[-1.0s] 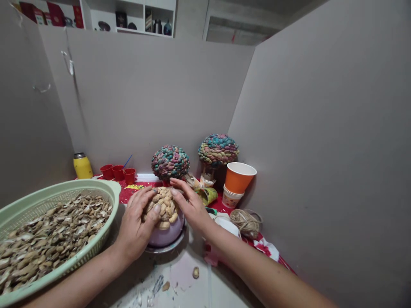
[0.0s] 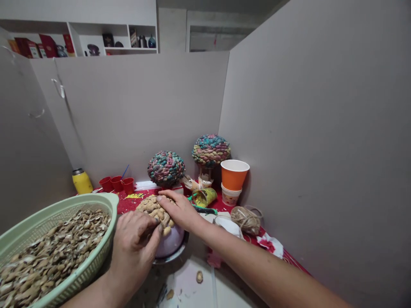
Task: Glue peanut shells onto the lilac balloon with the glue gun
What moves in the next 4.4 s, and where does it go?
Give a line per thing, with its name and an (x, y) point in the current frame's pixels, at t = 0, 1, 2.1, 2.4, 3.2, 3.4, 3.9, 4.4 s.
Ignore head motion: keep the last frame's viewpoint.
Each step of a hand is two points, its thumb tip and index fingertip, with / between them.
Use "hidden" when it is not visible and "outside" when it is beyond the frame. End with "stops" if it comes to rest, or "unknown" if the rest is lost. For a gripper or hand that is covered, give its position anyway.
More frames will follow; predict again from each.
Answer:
pink glue gun: (214, 258) (214, 258) (214, 258) (214, 258) (214, 258) (214, 258) (211, 248) (211, 248)
lilac balloon with peanut shells: (162, 228) (161, 228) (163, 229) (163, 229) (161, 225) (161, 224) (157, 226) (152, 226)
left hand: (158, 226)/(157, 230) (156, 230)/(160, 233) (153, 225)/(155, 203) (156, 224)/(156, 203) (156, 246)/(133, 213) (155, 244)/(134, 213) (150, 240)/(129, 213) (162, 269)/(169, 266)
right hand: (158, 197)/(156, 194) (159, 199)/(158, 195) (158, 199)/(157, 195) (159, 198)/(157, 195) (168, 192)/(163, 197) (172, 195)/(169, 194) (212, 251)/(207, 232) (235, 272)/(217, 252)

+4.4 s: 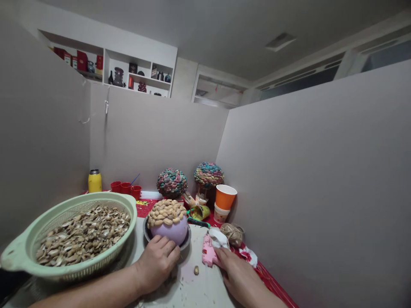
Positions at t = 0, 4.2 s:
pink glue gun: (208, 251) (209, 216)
left hand: (175, 254)/(181, 253) (89, 206)/(90, 206)
right hand: (225, 269)/(212, 254) (199, 219)/(200, 221)

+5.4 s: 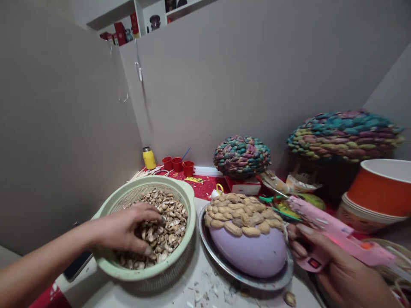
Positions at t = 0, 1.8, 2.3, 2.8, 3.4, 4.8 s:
pink glue gun: (329, 231) hidden hidden hidden (391, 240) outside
peanut shell half: hidden hidden hidden (150, 214) outside outside
left hand: (148, 247)/(165, 221) (140, 192)/(141, 191) (141, 235)/(146, 231) (152, 217)/(153, 215) outside outside

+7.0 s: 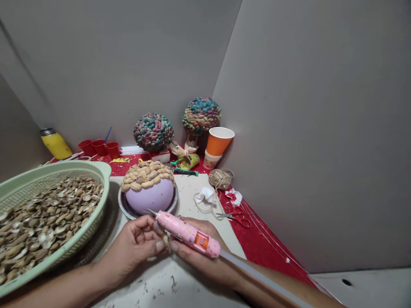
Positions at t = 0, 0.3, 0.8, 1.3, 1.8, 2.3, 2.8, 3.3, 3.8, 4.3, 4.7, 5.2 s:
pink glue gun: (187, 234) (185, 234) (185, 242) (193, 238) (203, 234) (200, 246) (199, 245) stops
peanut shell half: (166, 240) (167, 241) (164, 244) (162, 235) (151, 215) (151, 219) (151, 221) (153, 223) (154, 222) (154, 220) stops
left hand: (168, 245)/(165, 234) (169, 247)/(166, 233) (170, 247)/(162, 230) (162, 236)/(146, 239) (148, 218)/(137, 222) (149, 222)/(140, 226) (150, 225)/(141, 228) (149, 225)/(140, 230) (149, 224)/(141, 228) (149, 224)/(141, 227) stops
right hand: (171, 245)/(165, 236) (170, 243)/(174, 247) (173, 250)/(183, 252) unknown

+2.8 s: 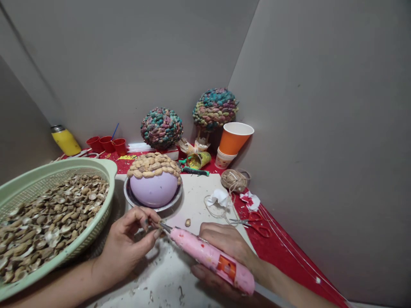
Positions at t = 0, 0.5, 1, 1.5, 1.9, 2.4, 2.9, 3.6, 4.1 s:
pink glue gun: (211, 259) (209, 258) (209, 256) (209, 255) (209, 255) (209, 255) (208, 254) (205, 253) (206, 251)

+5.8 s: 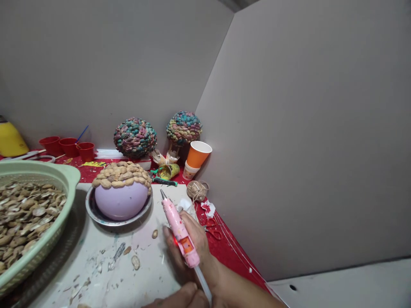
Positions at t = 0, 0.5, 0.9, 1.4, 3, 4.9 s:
pink glue gun: (179, 232) (191, 215) (189, 212) (183, 213) (196, 211) (191, 208)
right hand: (170, 227)/(173, 234) (180, 212)/(185, 220) (181, 208)/(186, 217) (185, 207)/(183, 216) (188, 204)/(190, 209) (186, 206)/(191, 215)

